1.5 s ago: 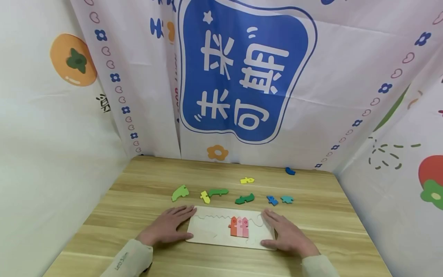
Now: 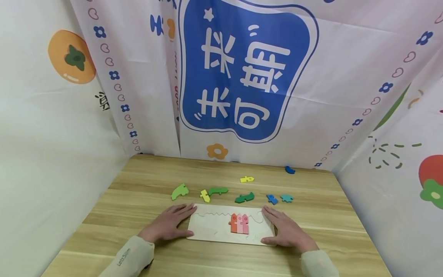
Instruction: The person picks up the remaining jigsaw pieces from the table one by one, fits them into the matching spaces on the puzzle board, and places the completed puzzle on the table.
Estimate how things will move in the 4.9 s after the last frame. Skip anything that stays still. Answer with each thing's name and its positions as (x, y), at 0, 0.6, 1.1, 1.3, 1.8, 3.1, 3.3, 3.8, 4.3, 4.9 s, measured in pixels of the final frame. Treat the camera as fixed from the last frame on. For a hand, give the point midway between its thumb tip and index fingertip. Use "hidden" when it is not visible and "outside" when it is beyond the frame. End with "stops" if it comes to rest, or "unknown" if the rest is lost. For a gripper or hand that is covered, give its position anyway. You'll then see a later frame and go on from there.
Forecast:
medium green long puzzle piece: (219, 190) (219, 190) (219, 190) (219, 190) (218, 191) (237, 193) (241, 192) (245, 188) (251, 187) (250, 189)

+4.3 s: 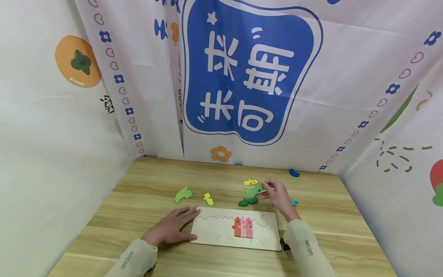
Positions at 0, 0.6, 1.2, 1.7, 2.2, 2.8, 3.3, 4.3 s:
medium green long puzzle piece: (255, 190) (254, 192) (259, 189) (265, 188) stops

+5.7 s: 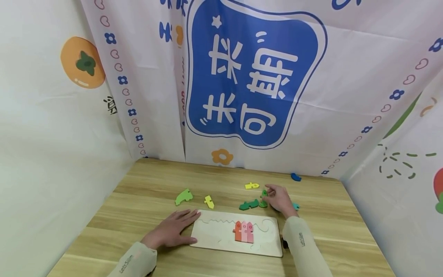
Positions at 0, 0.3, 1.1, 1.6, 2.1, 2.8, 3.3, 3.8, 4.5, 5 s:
dark green long puzzle piece: (249, 205) (249, 204) (248, 198) (258, 194) (255, 191) (254, 190) (255, 192) (257, 209) (257, 234) (257, 236)
right hand: (257, 191) (243, 201) (239, 196) (250, 185) (250, 184) (248, 185) (248, 186) (251, 204) (249, 226) (250, 229)

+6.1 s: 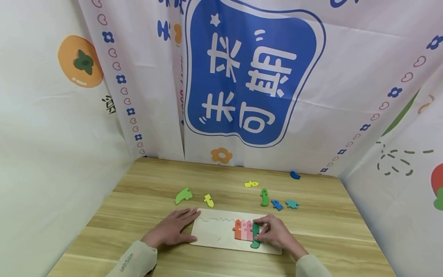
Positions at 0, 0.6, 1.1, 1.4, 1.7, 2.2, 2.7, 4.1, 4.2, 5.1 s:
bright blue puzzle piece: (277, 205) (277, 205) (277, 205) (277, 205) (277, 205) (277, 205) (276, 204) (277, 190) stops
right hand: (248, 229) (253, 226) (258, 231) (258, 230) (258, 230) (264, 214) (266, 204) (270, 187) stops

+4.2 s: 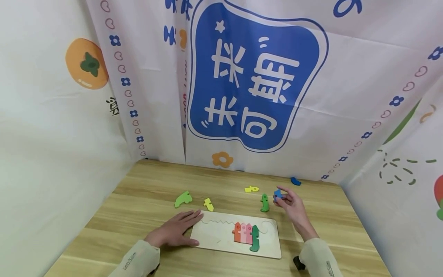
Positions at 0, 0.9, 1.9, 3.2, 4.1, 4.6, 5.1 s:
bright blue puzzle piece: (278, 195) (276, 194) (279, 198) (275, 205) (263, 235) stops
right hand: (271, 191) (272, 193) (268, 195) (266, 204) (253, 235) stops

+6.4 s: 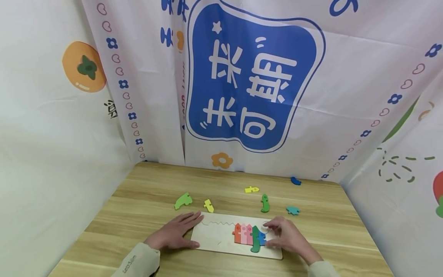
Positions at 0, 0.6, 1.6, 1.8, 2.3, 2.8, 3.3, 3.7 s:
teal puzzle piece: (293, 210) (293, 210) (292, 211) (293, 215) (293, 204) (291, 204) (293, 200) (290, 200)
right hand: (257, 235) (261, 238) (283, 213) (284, 216) (286, 203) (286, 200) (285, 196) (283, 196)

